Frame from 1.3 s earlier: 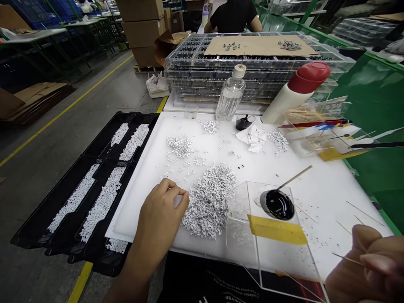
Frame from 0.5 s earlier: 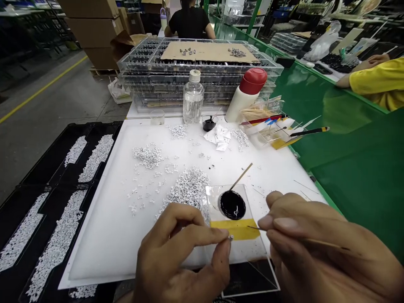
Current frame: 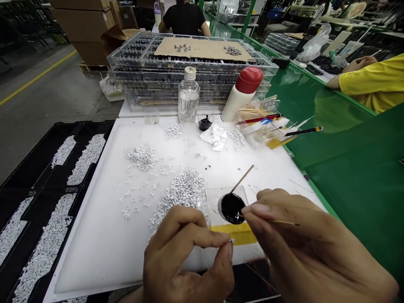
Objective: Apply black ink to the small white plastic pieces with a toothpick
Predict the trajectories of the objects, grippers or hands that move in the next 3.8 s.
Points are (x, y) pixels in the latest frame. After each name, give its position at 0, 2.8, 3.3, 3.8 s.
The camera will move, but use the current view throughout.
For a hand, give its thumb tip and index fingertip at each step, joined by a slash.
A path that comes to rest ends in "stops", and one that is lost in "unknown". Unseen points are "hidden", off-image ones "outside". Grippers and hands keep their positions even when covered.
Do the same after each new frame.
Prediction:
ink-tipped wooden toothpick: (270, 221) hidden hidden (290, 258)

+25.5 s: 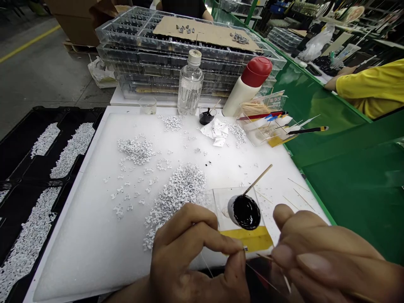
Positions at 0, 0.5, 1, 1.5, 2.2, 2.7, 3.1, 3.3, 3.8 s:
ink-tipped wooden toothpick: hidden (351, 288) (286, 273) outside outside (348, 266) (294, 235) (293, 233) (312, 262)
small white plastic piece: (245, 248) (252, 256) (258, 269) (279, 297) outside (245, 250) (245, 243) stops
left hand: (220, 236)/(230, 255) (226, 241)/(238, 252) (229, 248)/(244, 265) (254, 279)/(267, 294) (259, 292)/outside (222, 239)/(239, 250) (240, 230)/(241, 241) (289, 230)/(256, 220) (261, 229)/(242, 226)

